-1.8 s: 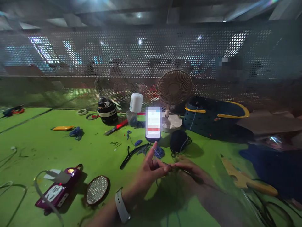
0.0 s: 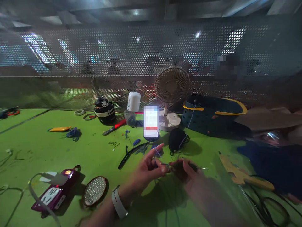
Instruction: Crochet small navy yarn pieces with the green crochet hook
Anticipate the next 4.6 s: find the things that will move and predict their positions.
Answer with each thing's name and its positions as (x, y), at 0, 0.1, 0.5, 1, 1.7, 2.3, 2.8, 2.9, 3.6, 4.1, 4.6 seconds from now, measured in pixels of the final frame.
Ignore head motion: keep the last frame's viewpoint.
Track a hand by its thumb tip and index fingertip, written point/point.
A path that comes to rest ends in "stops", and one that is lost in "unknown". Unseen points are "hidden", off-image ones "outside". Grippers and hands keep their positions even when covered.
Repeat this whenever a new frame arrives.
green crochet hook: hidden (189, 166) (192, 171) (194, 171) (188, 182) (188, 182) (195, 172) (195, 171) (189, 183) (197, 174) (192, 176)
small navy crochet piece: (168, 168) (169, 169) (171, 170) (169, 165) (170, 169) (168, 172) (164, 171) (164, 171) (174, 172) (165, 169) (173, 172)
left hand: (168, 170)/(163, 145) (169, 169)/(163, 145) (170, 170)/(164, 147) (168, 165)/(164, 147) (172, 169)/(152, 141) (166, 176)/(165, 149) (161, 172)/(166, 150) (162, 172)/(166, 150) (174, 176)/(167, 149) (163, 173)/(168, 153) (172, 174)/(169, 151)

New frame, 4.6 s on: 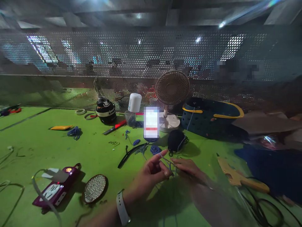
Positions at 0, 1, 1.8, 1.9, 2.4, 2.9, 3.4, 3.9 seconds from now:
green crochet hook: (190, 175) (187, 182) (195, 170) (191, 167) (191, 176) (191, 176) (186, 182) (186, 180)
small navy crochet piece: (171, 171) (172, 173) (164, 169) (168, 170) (172, 172) stops
left hand: (171, 173)/(168, 151) (168, 174)/(167, 151) (163, 170)/(168, 152) (168, 172)/(168, 151) (171, 175)/(168, 152) (171, 170)/(166, 151) (172, 170)/(164, 147) (169, 174)/(168, 153)
right hand: (178, 170)/(176, 166) (180, 181)/(172, 174) (185, 168)/(184, 166) (183, 165)/(180, 163) (179, 174)/(175, 169) (176, 173)/(173, 170) (177, 176)/(170, 171) (177, 179)/(171, 172)

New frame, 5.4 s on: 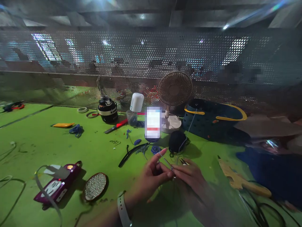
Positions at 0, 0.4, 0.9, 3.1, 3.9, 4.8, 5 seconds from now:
green crochet hook: (188, 182) (190, 184) (189, 178) (188, 183) hidden (192, 181) (197, 177)
small navy crochet piece: (173, 173) (173, 172) (172, 171) (172, 172) (165, 172) (170, 172) (166, 171)
left hand: (174, 175)/(167, 149) (175, 175)/(168, 149) (174, 173)/(164, 146) (175, 175)/(160, 144) (162, 174)/(168, 155) (168, 177)/(170, 156) (164, 174)/(170, 157)
right hand: (181, 182)/(173, 173) (177, 176)/(172, 171) (177, 175)/(174, 170) (177, 178)/(172, 173) unknown

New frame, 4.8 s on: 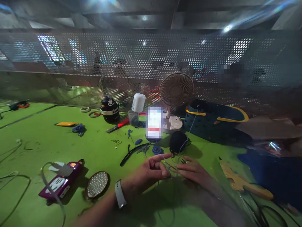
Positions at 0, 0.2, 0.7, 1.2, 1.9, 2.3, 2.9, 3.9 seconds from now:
green crochet hook: (193, 180) (198, 176) (191, 182) (192, 179) (200, 172) (194, 175) (191, 181) (197, 170)
small navy crochet piece: (170, 172) (166, 170) (174, 172) (174, 172) (168, 171) (175, 176) (174, 172) (166, 170)
left hand: (168, 176)/(171, 156) (165, 173)/(171, 157) (176, 177)/(168, 148) (176, 177)/(168, 149) (165, 175)/(171, 159) (175, 182)/(175, 158) (175, 173)/(170, 153) (165, 172)/(171, 157)
right hand: (183, 179)/(175, 174) (187, 175)/(183, 171) (179, 175)/(175, 170) (180, 174)/(177, 170) (190, 170)/(186, 169) (182, 170)/(179, 167) (178, 176)/(174, 172) (187, 169)/(185, 165)

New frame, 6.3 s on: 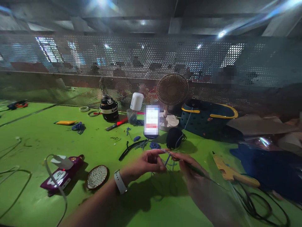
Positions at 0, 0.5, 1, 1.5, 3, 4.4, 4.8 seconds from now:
green crochet hook: (192, 168) (190, 174) (187, 174) (190, 176) (191, 176) (190, 178) (190, 174)
left hand: (165, 170)/(169, 152) (166, 165)/(166, 144) (164, 166)/(163, 147) (166, 168)/(165, 150) stops
right hand: (179, 161)/(173, 157) (177, 166)/(171, 162) (175, 167)/(170, 163) (178, 172)/(172, 166) (178, 172)/(173, 167) (177, 173)/(170, 169) (178, 170)/(173, 165)

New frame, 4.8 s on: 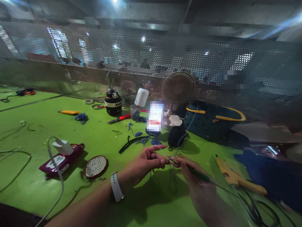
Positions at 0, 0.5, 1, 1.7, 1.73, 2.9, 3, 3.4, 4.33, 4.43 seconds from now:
green crochet hook: (193, 172) (193, 170) (190, 176) (194, 165) (194, 165) (196, 163) (196, 163) (195, 163) (180, 176) (179, 175)
right hand: (180, 166)/(175, 161) (180, 165)/(175, 161) (177, 169)/(171, 162) (186, 160)/(180, 157) (185, 160)/(180, 157) (190, 158)/(182, 157) (190, 158)/(182, 158) (189, 158)/(182, 159) (174, 173)/(164, 162) (176, 177)/(165, 166)

